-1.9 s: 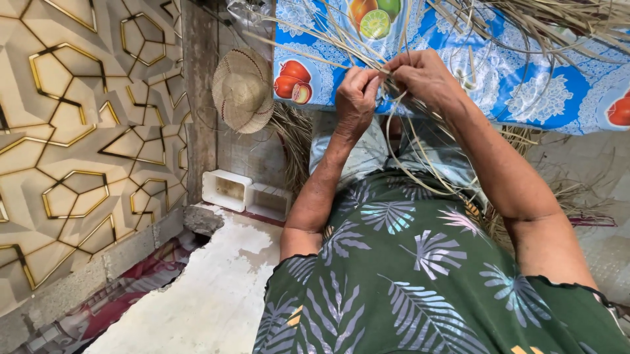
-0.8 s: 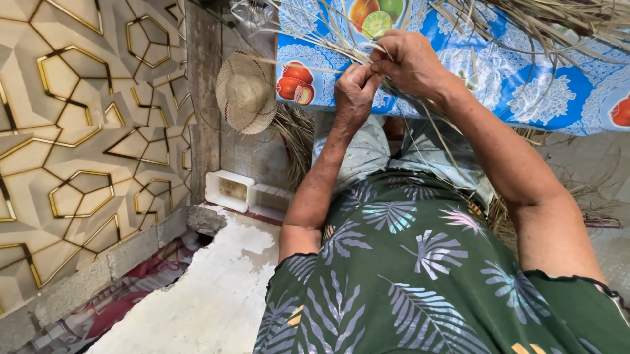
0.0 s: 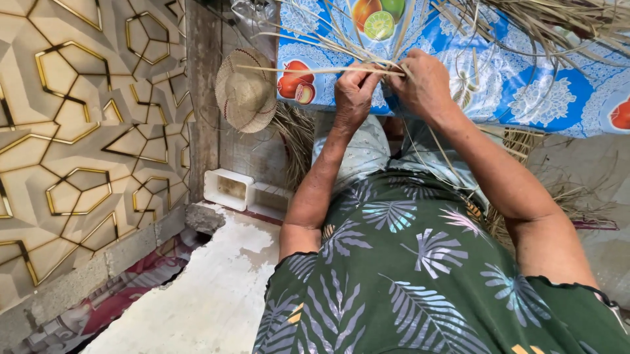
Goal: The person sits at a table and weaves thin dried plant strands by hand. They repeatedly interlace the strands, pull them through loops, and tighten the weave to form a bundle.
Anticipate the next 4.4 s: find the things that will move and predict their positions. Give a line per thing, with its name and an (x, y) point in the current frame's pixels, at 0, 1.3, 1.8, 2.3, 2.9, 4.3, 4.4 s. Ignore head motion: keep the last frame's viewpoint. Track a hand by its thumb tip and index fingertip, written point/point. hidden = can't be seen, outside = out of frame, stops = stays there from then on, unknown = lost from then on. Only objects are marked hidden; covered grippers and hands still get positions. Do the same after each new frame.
left hand: (380, 72)/(380, 73) (385, 71)/(377, 81) (383, 68)/(368, 88) (385, 70)/(368, 68) (377, 68)/(374, 79) (385, 69)/(383, 72) (386, 70)/(383, 69)
right hand: (389, 73)/(400, 82) (386, 63)/(385, 61) (385, 58)/(388, 60) (380, 60)/(376, 58) (386, 81)/(387, 77) (396, 79)/(394, 86) (391, 70)/(385, 76)

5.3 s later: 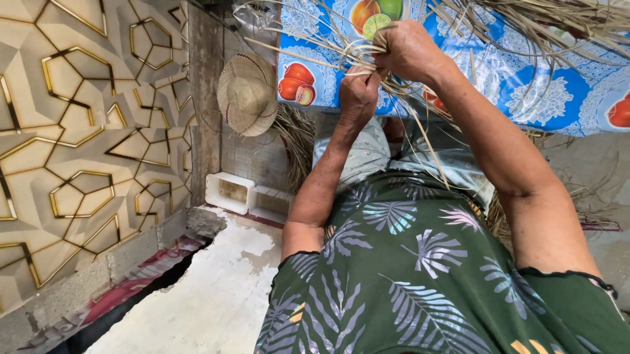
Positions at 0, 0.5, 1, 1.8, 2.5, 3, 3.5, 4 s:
left hand: (381, 69)/(380, 78) (384, 69)/(384, 67) (384, 70)/(383, 71) (312, 25)/(315, 38) (373, 57)/(382, 55) (363, 60)/(350, 57) (371, 73)/(368, 73) (376, 76)/(369, 75)
right hand: (382, 60)/(383, 66) (381, 83)/(391, 86) (434, 168)/(467, 154) (397, 87)/(393, 80) stops

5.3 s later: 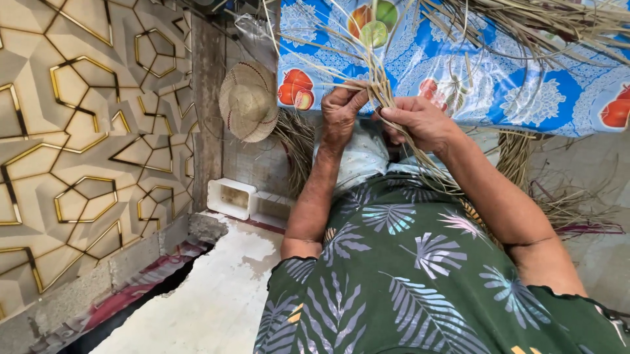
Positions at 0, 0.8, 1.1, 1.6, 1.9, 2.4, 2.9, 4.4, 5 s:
woven bundle of dried plant strands: (382, 94) (382, 96) (383, 95) (384, 96) (384, 96) (384, 96) (382, 97) (373, 99) (394, 85)
left hand: (373, 90)/(370, 83) (378, 92)/(367, 84) (378, 92)/(368, 85) (379, 94)/(368, 85) (380, 94)/(368, 85) (381, 96)/(368, 85) (372, 94)/(367, 86) (377, 62)/(357, 41) outside
right hand: (382, 111)/(388, 119) (378, 111)/(387, 122) (378, 112)/(387, 123) (378, 112)/(387, 123) (379, 112)/(388, 123) (379, 113)/(387, 123) (378, 113)/(388, 123) (372, 117)/(385, 135) (389, 99)/(387, 106)

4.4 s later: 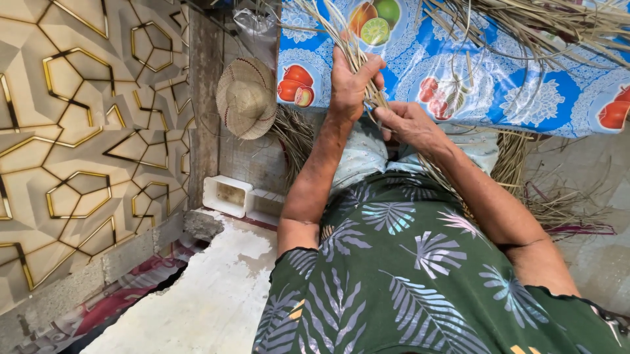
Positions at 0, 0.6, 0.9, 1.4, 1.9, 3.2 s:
woven bundle of dried plant strands: (375, 96) (395, 83) (393, 81) (391, 84) (395, 79) (402, 101)
left hand: (380, 59)/(360, 37) outside (377, 74)/(378, 66) (386, 69)/(379, 76) (387, 64)/(374, 78) (415, 92)/(403, 52)
right hand: (374, 114)/(386, 133) (390, 97)/(388, 103) (388, 93)/(387, 100) (385, 98)/(388, 106) (395, 91)/(401, 99) (560, 346)/(549, 352)

